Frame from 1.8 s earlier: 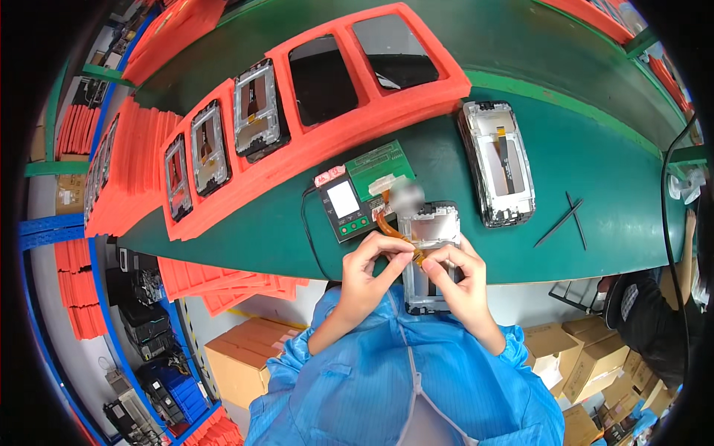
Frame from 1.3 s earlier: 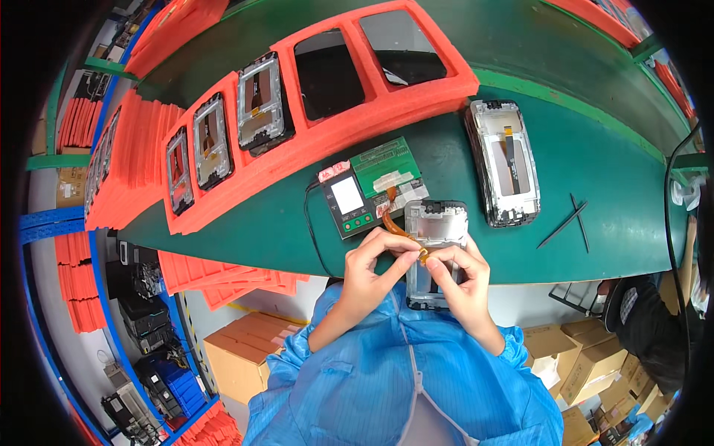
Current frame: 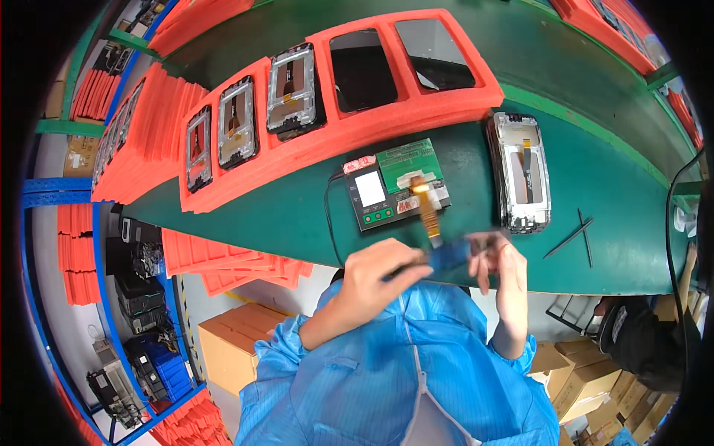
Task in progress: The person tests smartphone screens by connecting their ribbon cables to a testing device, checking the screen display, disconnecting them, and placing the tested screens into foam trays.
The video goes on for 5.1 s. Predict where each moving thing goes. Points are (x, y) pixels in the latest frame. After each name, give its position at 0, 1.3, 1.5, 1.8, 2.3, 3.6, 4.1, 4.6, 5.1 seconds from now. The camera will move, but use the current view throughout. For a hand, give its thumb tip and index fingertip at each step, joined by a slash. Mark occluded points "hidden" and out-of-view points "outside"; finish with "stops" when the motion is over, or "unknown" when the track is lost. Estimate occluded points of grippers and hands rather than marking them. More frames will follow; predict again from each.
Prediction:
smartphone screen: (444, 256) (434, 237) (433, 238) (432, 238) (437, 248) (435, 307) (450, 319) (341, 124) (362, 78)
orange tester ribbon cable: (427, 210) (427, 210) (427, 210) (427, 210) (427, 210) (423, 225) stops
left hand: (420, 269)/(422, 262) (401, 235)/(413, 242) (400, 236)/(411, 241) (399, 236)/(412, 243) (406, 247)/(419, 252) (425, 275)/(429, 265) (416, 284)/(421, 254) (338, 114)/(342, 87) (372, 47)/(363, 40)
right hand: (496, 246)/(468, 238) (432, 282)/(446, 225) (431, 284)/(446, 226) (432, 284)/(453, 217) (462, 250)/(467, 223) (447, 294)/(452, 273) (450, 298)/(454, 281) (465, 276)/(469, 250) (542, 234)/(549, 223)

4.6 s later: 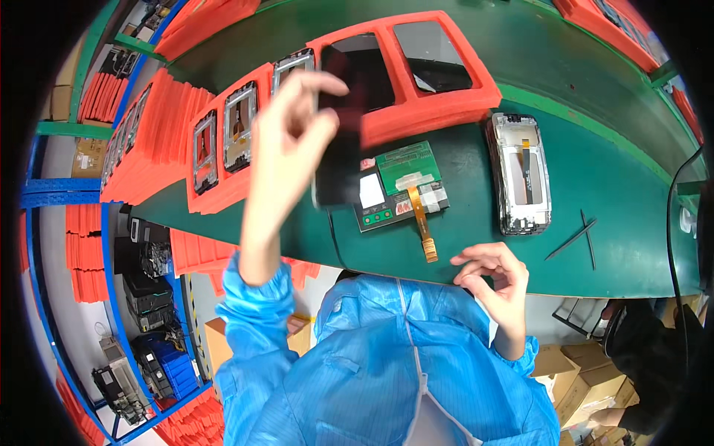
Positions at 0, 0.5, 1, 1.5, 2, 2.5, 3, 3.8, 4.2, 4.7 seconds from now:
smartphone screen: (338, 128) (362, 83) (357, 74) stops
smartphone screen: (521, 173) (521, 173) (523, 173) (534, 220) (477, 252) (456, 263) stops
left hand: (335, 119)/(338, 92) (371, 52)/(363, 45) (322, 127)/(303, 108) (391, 241)/(385, 236) (431, 248)/(431, 234) (438, 248)/(434, 232) (438, 250)/(434, 232) (441, 259)/(436, 234) (442, 259)/(439, 237) (435, 258)/(429, 228)
right hand: (463, 277)/(467, 251) (541, 235)/(548, 224) (546, 184)/(546, 180) (545, 239)/(544, 207) (476, 260)/(478, 260) (454, 269)/(455, 272) (451, 266)/(447, 265) stops

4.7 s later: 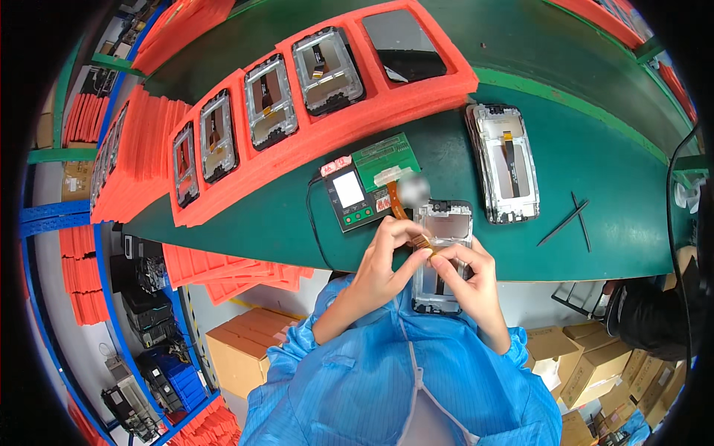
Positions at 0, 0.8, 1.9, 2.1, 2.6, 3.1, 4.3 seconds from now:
smartphone screen: (442, 256) (438, 263) (421, 216) (419, 218) (421, 219) (425, 223) (424, 292)
left hand: (423, 253)/(414, 222) (372, 258)/(368, 236) (385, 230)/(400, 223) (382, 228)/(400, 220) (382, 228)/(400, 220) (386, 235)/(404, 230) (367, 234)/(364, 230)
right hand: (437, 262)/(435, 264) (448, 263)/(443, 250) (434, 255)/(441, 214) (425, 269)/(445, 201) (426, 275)/(445, 202) (421, 274)/(440, 211) (437, 281)/(439, 261)

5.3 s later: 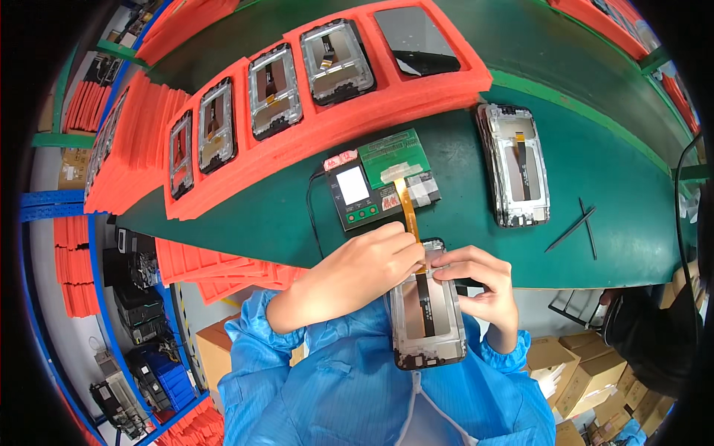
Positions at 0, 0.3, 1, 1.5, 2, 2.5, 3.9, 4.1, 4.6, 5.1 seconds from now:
smartphone screen: (426, 304) (461, 308) (410, 43) (424, 46) (420, 39) (420, 39) (420, 39) (420, 39) hidden hidden
red foam tray: hidden hidden hidden hidden hidden (201, 257) (157, 154) (249, 198) (269, 66) (305, 64)
left hand: (414, 270)/(413, 261) (409, 293)/(423, 253) (420, 2)/outside (441, 32)/(431, 18) (433, 120)/(422, 62) (242, 273)/(229, 262) (119, 308)/(62, 344) (424, 210)/(495, 169) (465, 73)/(532, 25) (480, 73)/(470, 45)
right hand: (444, 294)/(440, 273) (456, 298)/(454, 284) (452, 268)/(450, 251) (453, 271)/(450, 255) (459, 260)/(456, 249) (468, 253)/(466, 248) (456, 262)/(453, 254) (450, 268)/(447, 260) stops

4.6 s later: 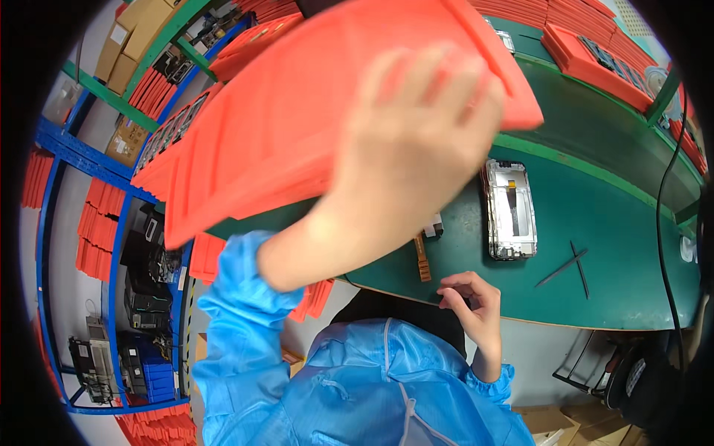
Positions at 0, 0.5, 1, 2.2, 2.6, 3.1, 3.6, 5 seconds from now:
red foam tray: (335, 111) (356, 117) (352, 125) (363, 132) stops
stack of smartphone screens: (504, 42) (504, 42) (504, 42) (504, 42) (504, 42) (504, 42) (508, 45) (544, 90)
left hand: (442, 125)/(478, 91) (483, 136)/(477, 113) (478, 133)/(469, 113) (186, 277)/(269, 359) (166, 244)/(223, 328) (364, 289)/(357, 273) (374, 298)/(357, 272) (364, 299)/(350, 278)
right hand: (445, 291)/(444, 284) (443, 292)/(442, 285) (450, 291)/(448, 283) (549, 235)/(547, 233) (555, 196)/(552, 196) (510, 89)/(526, 70) (502, 67)/(511, 60) (537, 95)/(554, 78)

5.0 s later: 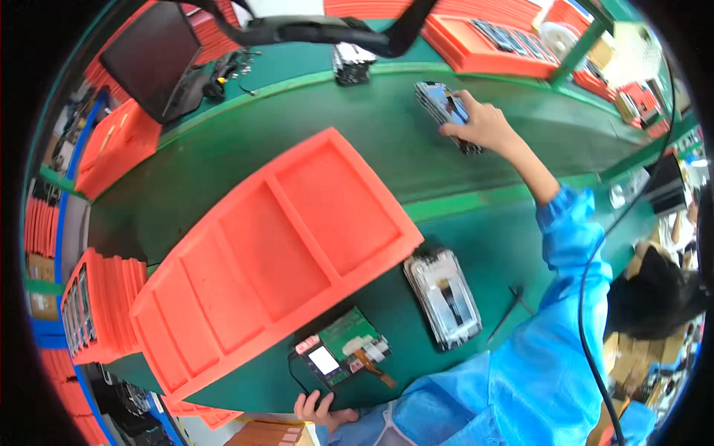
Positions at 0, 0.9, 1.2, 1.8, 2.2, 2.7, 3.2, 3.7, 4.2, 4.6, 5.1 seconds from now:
stack of smartphone screens: (448, 116) (450, 291) stops
stack of smartphone screens: (354, 58) (354, 58) (354, 58) (354, 46) (354, 52) (350, 53) (422, 104) (490, 241) (494, 244) hidden hidden
stack of smartphone screens: (351, 74) (351, 74) (351, 74) (351, 74) (351, 74) (351, 74) (351, 74) (351, 74) (351, 74) (353, 65) (370, 75)
left hand: (348, 410)/(324, 394) (335, 409)/(323, 391) (346, 403)/(324, 389) (347, 399)/(331, 392) (345, 397)/(332, 391) (343, 396)/(331, 391) (344, 404)/(333, 399) (336, 399)/(328, 396) (336, 396)/(323, 392) (345, 397)/(329, 392) (350, 397)/(336, 389)
right hand: (444, 131)/(459, 97) (441, 321)/(483, 252) (396, 143)/(428, 94) (342, 74)/(366, 44) (332, 67)/(373, 34) (337, 68)/(370, 33) (411, 105)/(422, 52) (489, 283)/(511, 218) (406, 134)/(421, 93) (336, 82)/(372, 58) (357, 95)/(380, 63)

